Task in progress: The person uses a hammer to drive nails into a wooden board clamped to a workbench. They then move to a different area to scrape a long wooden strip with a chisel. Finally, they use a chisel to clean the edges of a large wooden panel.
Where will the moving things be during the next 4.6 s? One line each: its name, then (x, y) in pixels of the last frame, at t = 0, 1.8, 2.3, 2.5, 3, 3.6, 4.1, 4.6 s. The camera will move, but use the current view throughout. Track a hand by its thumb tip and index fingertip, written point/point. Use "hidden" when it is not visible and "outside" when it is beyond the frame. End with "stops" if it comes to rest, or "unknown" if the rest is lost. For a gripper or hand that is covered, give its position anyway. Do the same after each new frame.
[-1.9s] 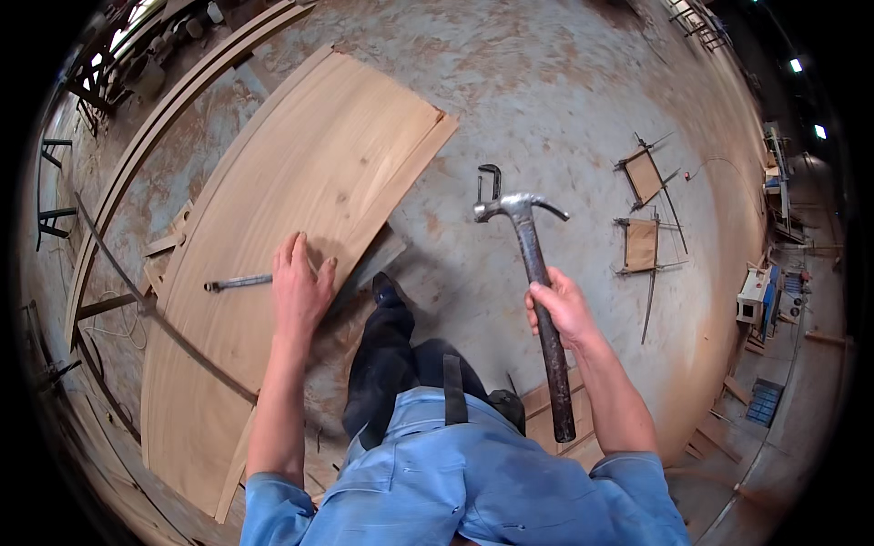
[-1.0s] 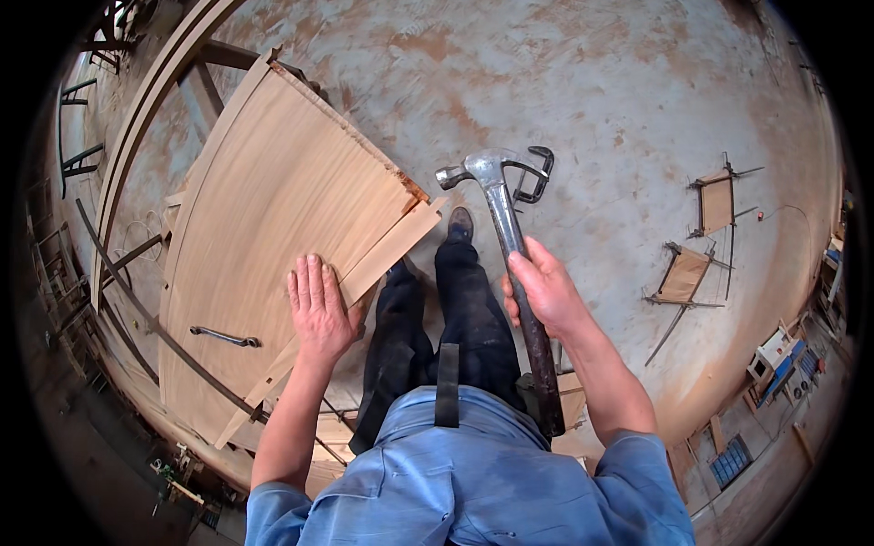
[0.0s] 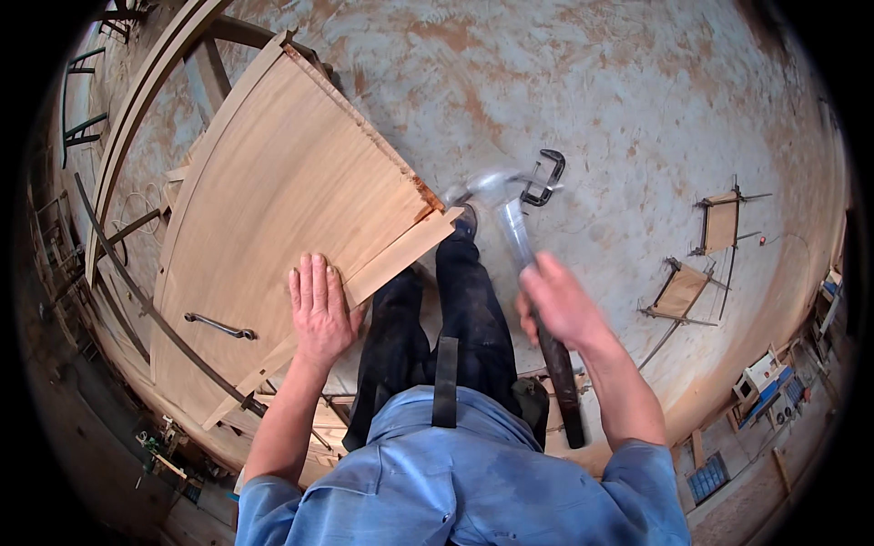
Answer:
claw hammer with dark handle: (527, 268) (553, 245) (528, 265) (505, 284) (534, 278) (565, 246) (517, 285) (511, 273)
left hand: (357, 302)/(331, 262) (353, 308)/(335, 271) (352, 307)/(337, 271) (353, 309)/(341, 274) (349, 294)/(339, 257) stops
right hand: (523, 272)/(524, 283) (552, 245)/(547, 253) (526, 264)/(529, 276) (500, 289)/(505, 298) (534, 285)/(531, 296) (548, 257)/(543, 267) (519, 279)/(519, 290) (511, 279)/(514, 292)

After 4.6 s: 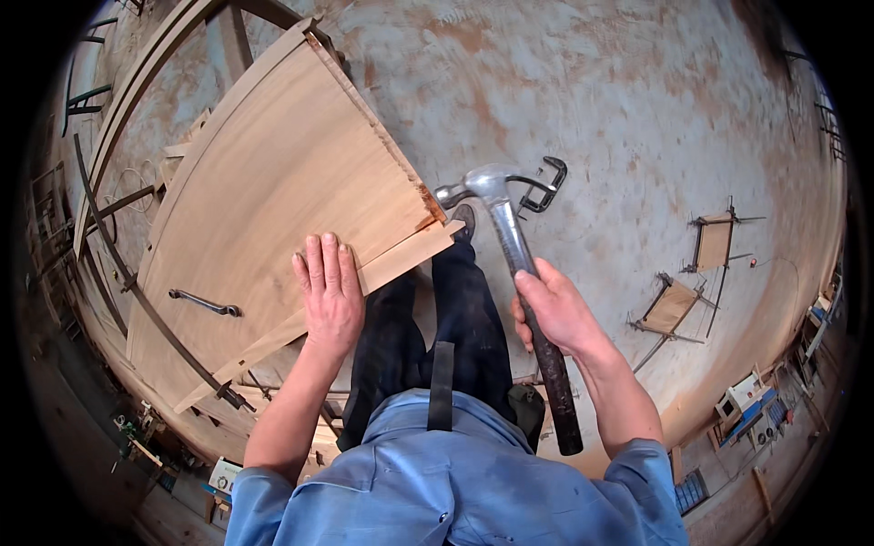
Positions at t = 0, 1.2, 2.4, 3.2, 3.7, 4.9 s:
claw hammer with dark handle: (522, 266) (546, 261) (433, 80) (431, 85) (402, 91) (416, 87)
left hand: (345, 275)/(341, 245) (360, 281)/(354, 250) (216, 147)/(202, 138) stops
right hand: (522, 272)/(523, 286) (541, 260)/(543, 269) (428, 68)/(428, 84) (422, 66)/(420, 87) (395, 82)/(402, 101) (403, 77)/(411, 95)

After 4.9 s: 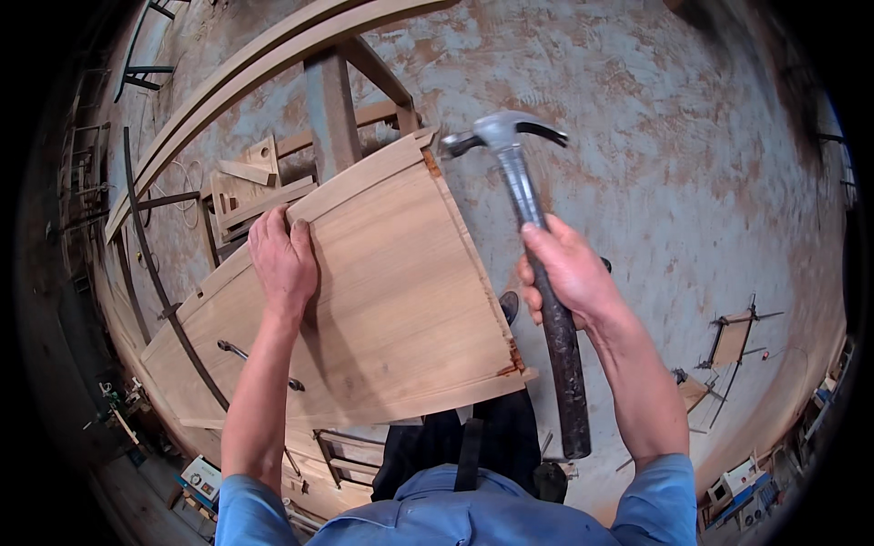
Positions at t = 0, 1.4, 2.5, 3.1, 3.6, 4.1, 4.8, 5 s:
claw hammer with dark handle: (535, 239) (550, 231) (508, 244) (591, 334) (558, 409) (596, 396) (554, 404) (596, 401)
left hand: (298, 222)/(283, 204) (298, 222)/(282, 207) (296, 219)/(281, 207) (286, 212)/(270, 199) (453, 392)/(435, 348) (429, 368)/(434, 340) stops
right hand: (527, 227)/(528, 243) (533, 213)/(533, 232) (501, 226)/(509, 242) (578, 344)/(576, 346) (551, 418)/(548, 425) (578, 402)/(570, 410) (553, 410)/(551, 417) (569, 405)/(563, 412)

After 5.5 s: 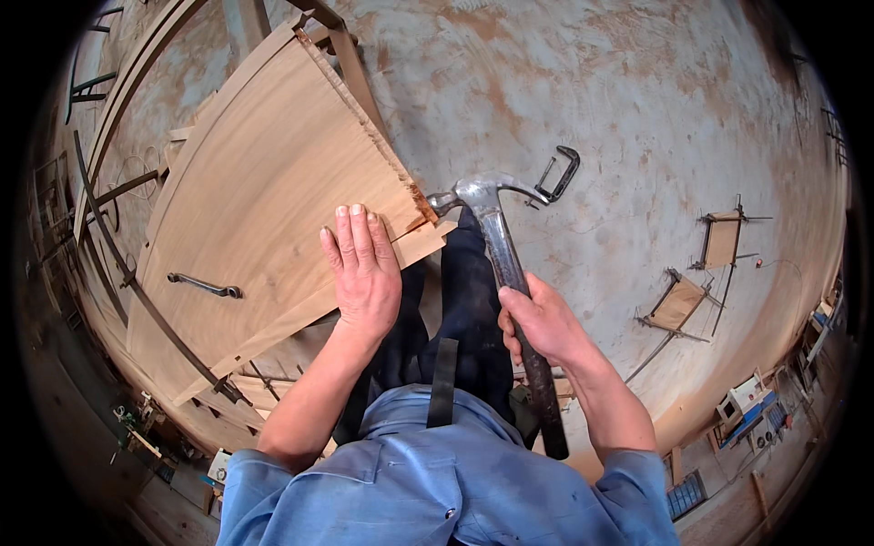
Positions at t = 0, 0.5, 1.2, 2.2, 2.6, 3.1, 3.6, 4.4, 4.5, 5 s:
claw hammer with dark handle: (511, 280) (542, 264) (578, 280) (269, 385) (231, 399) (191, 417) (183, 418) (176, 370) stops
left hand: (378, 249)/(370, 216) (378, 251)/(370, 216) (425, 235)/(406, 194) (229, 422)/(219, 414) (220, 408)/(215, 402) (190, 394)/(198, 383) (190, 390)/(195, 380) (200, 392)/(207, 383) (200, 392)/(209, 384) (203, 406)/(211, 394)
right hand: (503, 290)/(507, 301) (521, 278)/(523, 288) (596, 250)/(590, 260) (281, 391)/(294, 391) (246, 402)/(250, 403) (209, 418)/(212, 420) (201, 418)/(204, 422) (192, 370)/(193, 367) (192, 370)/(192, 363) (223, 411)/(230, 413)

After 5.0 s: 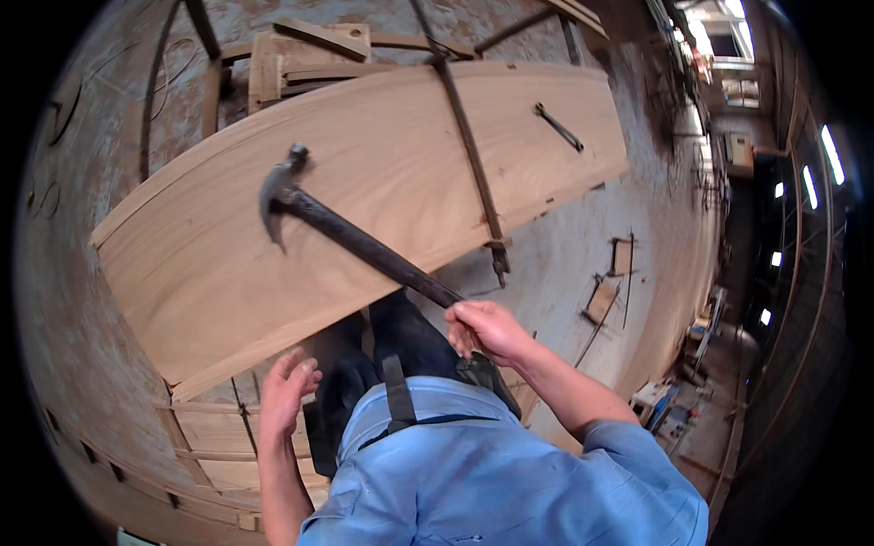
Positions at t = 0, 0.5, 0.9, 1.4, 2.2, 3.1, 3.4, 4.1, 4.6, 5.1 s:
claw hammer with dark handle: (352, 240) (351, 257) (351, 257) (351, 257) (351, 257) (338, 245) (440, 291) (641, 206) (638, 199) (635, 191)
long metal bar clamp: (463, 126) (435, 136) (429, 125) (433, 127) (447, 142) (448, 121) (455, 91) stops
left hand: (305, 360)/(299, 348) (441, 198)/(414, 175) (446, 163)/(431, 124) (440, 167)/(428, 124) (433, 159)/(423, 114) (447, 168)/(431, 126) (454, 176)/(429, 128) (454, 176)/(455, 124) (585, 182)/(595, 153) (582, 173)/(593, 150)
right hand: (458, 300)/(450, 314) (485, 278)/(464, 301) (474, 275)/(459, 288) (472, 279)/(452, 274) (468, 268)/(470, 266) (398, 315)/(405, 298) (495, 347)/(497, 332) (630, 232)/(625, 228) (630, 193)/(625, 197) (626, 191)/(622, 198)

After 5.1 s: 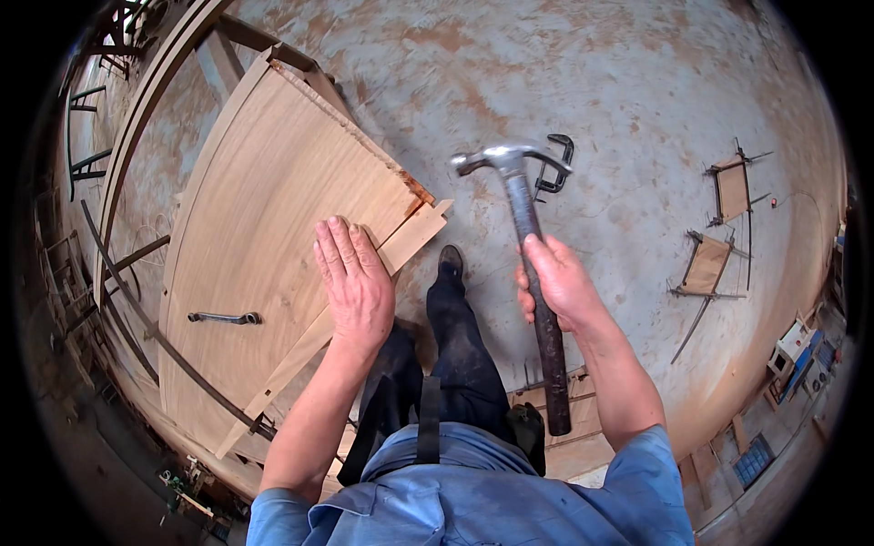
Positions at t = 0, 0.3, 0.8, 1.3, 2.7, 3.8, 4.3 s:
claw hammer with dark handle: (533, 248) (519, 251) (543, 241) (558, 267) (545, 274) (537, 281) (538, 278)
right hand: (526, 241)/(521, 260) (517, 247)/(518, 268) (525, 241)/(526, 261) (552, 273)/(554, 292) (543, 280)/(546, 298) (527, 290)/(533, 306) (530, 284)/(535, 300)

